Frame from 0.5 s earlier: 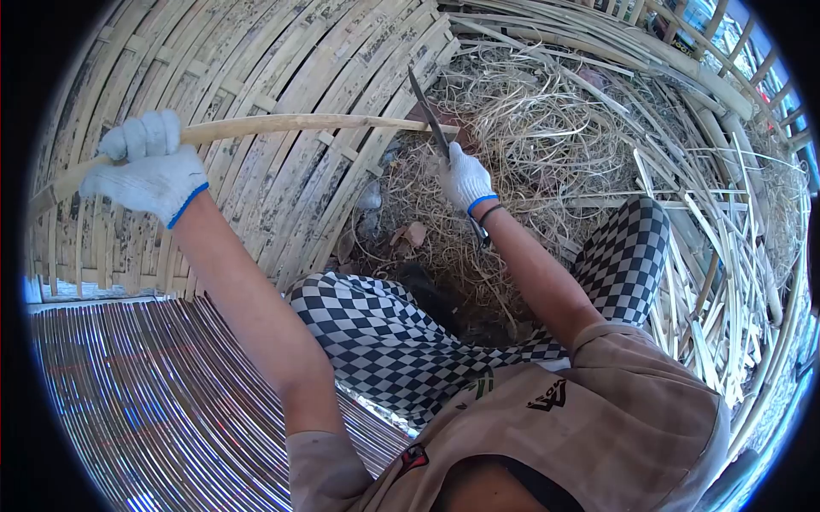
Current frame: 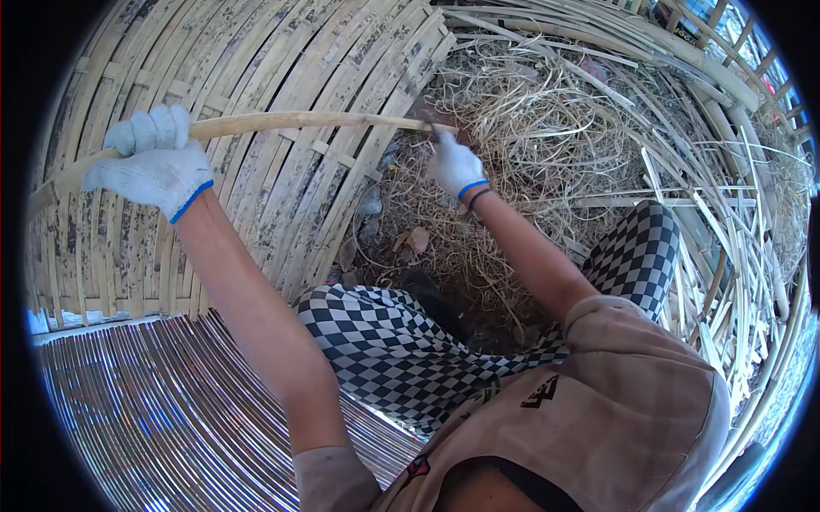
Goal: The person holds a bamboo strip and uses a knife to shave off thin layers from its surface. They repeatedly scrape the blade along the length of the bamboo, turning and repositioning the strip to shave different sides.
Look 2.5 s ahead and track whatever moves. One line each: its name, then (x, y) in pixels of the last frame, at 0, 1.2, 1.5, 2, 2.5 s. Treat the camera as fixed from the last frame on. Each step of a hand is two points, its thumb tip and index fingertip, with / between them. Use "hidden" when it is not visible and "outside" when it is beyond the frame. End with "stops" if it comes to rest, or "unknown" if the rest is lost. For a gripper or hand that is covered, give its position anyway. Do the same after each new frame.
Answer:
long bamboo strip: (231, 125) (171, 140) (167, 140) (170, 133) (183, 112)
long dark-bladed knife: (439, 141) (500, 231) stops
left hand: (77, 196)/(134, 162) (115, 142)/(138, 129) (121, 134)/(140, 118) (126, 129)/(145, 105) (160, 100)/(181, 95)
right hand: (437, 150)/(443, 144) (492, 241)/(502, 231) (502, 246)/(508, 236) stops

